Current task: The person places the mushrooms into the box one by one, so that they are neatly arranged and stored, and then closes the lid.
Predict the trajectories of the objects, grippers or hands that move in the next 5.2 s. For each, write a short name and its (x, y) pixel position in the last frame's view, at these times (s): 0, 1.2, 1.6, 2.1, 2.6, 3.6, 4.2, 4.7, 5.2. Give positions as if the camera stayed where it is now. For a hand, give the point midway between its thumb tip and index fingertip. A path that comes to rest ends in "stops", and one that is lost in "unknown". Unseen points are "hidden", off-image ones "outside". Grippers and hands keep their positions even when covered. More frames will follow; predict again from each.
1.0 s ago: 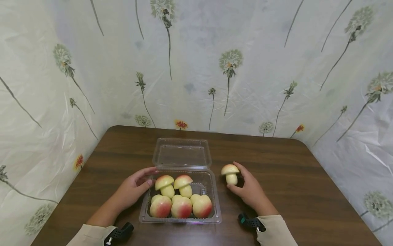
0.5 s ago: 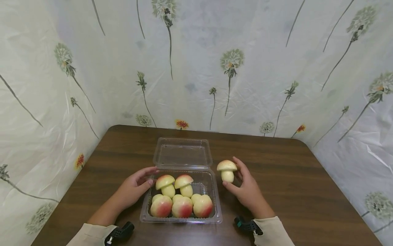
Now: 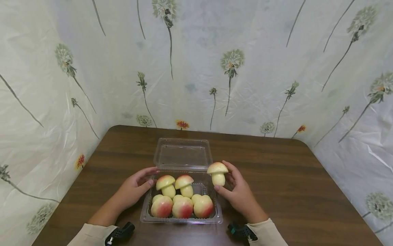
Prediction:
yellow toy mushroom with reddish cap: (218, 173) (205, 179) (202, 184) stops
right hand: (225, 171) (213, 177) (212, 178) (213, 177) (215, 187) (216, 191) (218, 188) (219, 184) (235, 162)

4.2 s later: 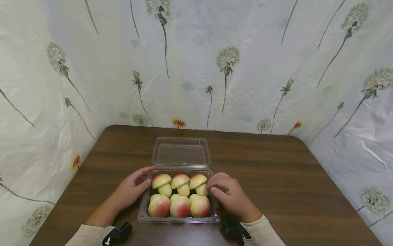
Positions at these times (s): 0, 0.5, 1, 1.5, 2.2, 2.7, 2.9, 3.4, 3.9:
clear plastic hinged box lid: (181, 152) (181, 152) (181, 152) (181, 152) (182, 143) (182, 150) (181, 171) (179, 193) (179, 192)
left hand: (163, 172) (164, 172) (164, 171) (163, 172) (164, 172) (164, 172) (161, 171) (158, 168) (154, 188)
right hand: (215, 186) (215, 182) (232, 159) (230, 153) (232, 144) (230, 158) (228, 172) (221, 193) (224, 193)

